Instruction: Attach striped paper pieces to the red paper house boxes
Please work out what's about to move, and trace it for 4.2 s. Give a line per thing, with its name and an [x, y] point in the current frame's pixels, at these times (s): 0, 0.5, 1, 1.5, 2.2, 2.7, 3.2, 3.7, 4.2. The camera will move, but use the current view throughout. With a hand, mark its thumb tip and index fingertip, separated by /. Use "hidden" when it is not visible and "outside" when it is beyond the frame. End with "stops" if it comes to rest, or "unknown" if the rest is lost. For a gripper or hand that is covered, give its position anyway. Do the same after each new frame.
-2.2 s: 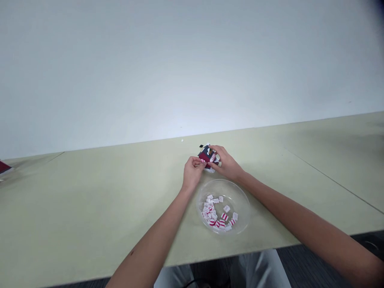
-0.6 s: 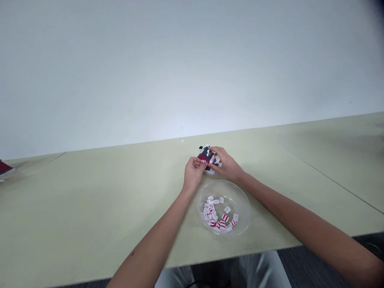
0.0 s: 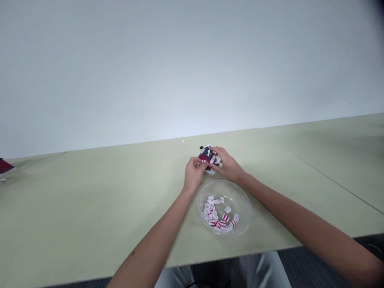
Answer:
red paper house with dark roof: [209, 158] [209, 159] [208, 159] [209, 159] [209, 159] [207, 161] [203, 162] [203, 166] [204, 167]
red and white striped paper piece: [204, 162] [204, 161] [207, 163] [207, 163] [210, 162] [208, 165] [208, 166] [207, 168] [209, 169]
left hand: [207, 162]/[203, 163] [206, 163]/[198, 157] [211, 164]/[202, 152] [210, 163]/[204, 152] [209, 163]/[204, 152] [209, 165]/[203, 151] [210, 167]/[200, 147] [210, 170]/[205, 150] [210, 171]/[205, 149]
right hand: [210, 164]/[208, 149] [210, 164]/[208, 149] [211, 168]/[209, 149] [211, 167]/[209, 149] [211, 165]/[209, 148] [212, 167]/[208, 150] [211, 168]/[206, 151] [209, 169]/[206, 158] [213, 162]/[209, 161]

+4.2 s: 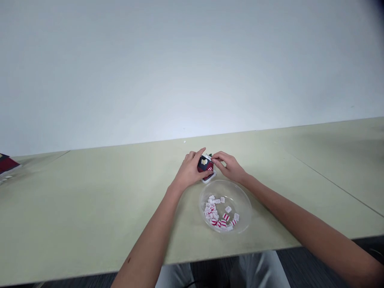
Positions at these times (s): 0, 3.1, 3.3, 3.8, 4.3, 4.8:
red paper house with dark roof: [206, 167] [27, 195] stops
red paper house with dark roof: hidden [325, 145] [325, 145] [325, 145] [327, 148] [303, 141]
red and white striped paper piece: [210, 170] hidden [9, 196] stops
right hand: [214, 162]/[210, 162] [211, 166]/[211, 166] [213, 161]/[212, 164] [304, 140]/[334, 129] [315, 148]/[341, 144] [294, 143]/[312, 139]

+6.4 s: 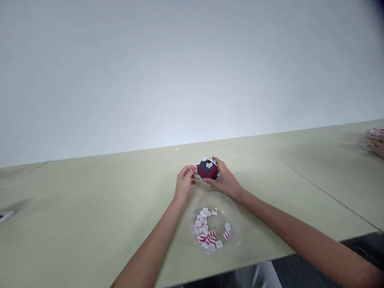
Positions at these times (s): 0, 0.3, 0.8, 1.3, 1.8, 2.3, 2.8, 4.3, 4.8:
red and white striped paper piece: [193, 170] [193, 169] [191, 168] [191, 168] [198, 174] [201, 174] [202, 175] stops
left hand: [196, 171]/[197, 170] [197, 171]/[195, 169] [194, 169]/[192, 168] [194, 168]/[190, 167] [202, 172]/[199, 173] [204, 173]/[199, 174] [206, 174]/[199, 174] [206, 175]/[203, 180] [206, 175]/[199, 166]

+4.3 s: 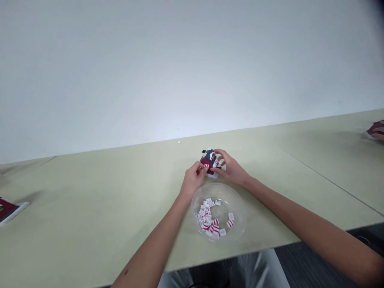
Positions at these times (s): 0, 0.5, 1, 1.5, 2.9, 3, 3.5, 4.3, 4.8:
red paper house with dark roof: [210, 162] [210, 162] [209, 163] [209, 165] [200, 166] [199, 165] [184, 164] [91, 182] [108, 178]
red and white striped paper piece: [206, 166] [207, 166] [209, 168] [212, 170] [204, 169] [202, 169] [187, 165] [97, 176] hidden
left hand: [208, 167]/[206, 172] [208, 166]/[201, 158] [210, 169]/[203, 160] [213, 171]/[205, 166] [203, 171]/[201, 155] [201, 170]/[199, 154] [188, 166]/[184, 152] [93, 179]/[82, 168] unknown
right hand: [213, 169]/[213, 151] [214, 167]/[212, 150] [214, 170]/[211, 152] [220, 160]/[210, 152] [215, 169]/[205, 158] [214, 169]/[205, 159] [213, 172]/[205, 167] [210, 181]/[206, 176] [210, 182]/[205, 176]

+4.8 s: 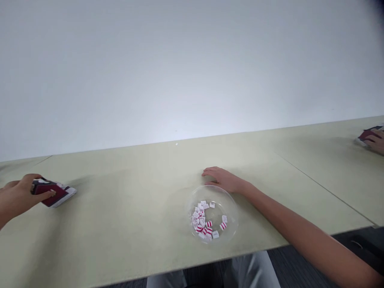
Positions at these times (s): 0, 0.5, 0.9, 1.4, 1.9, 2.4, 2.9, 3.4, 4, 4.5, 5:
red paper house with dark roof: [105, 179] [123, 175] [138, 172] [207, 170] stops
right hand: [206, 185]/[201, 179] [206, 184]/[201, 178] [206, 184]/[202, 178] [210, 169]/[205, 154] stops

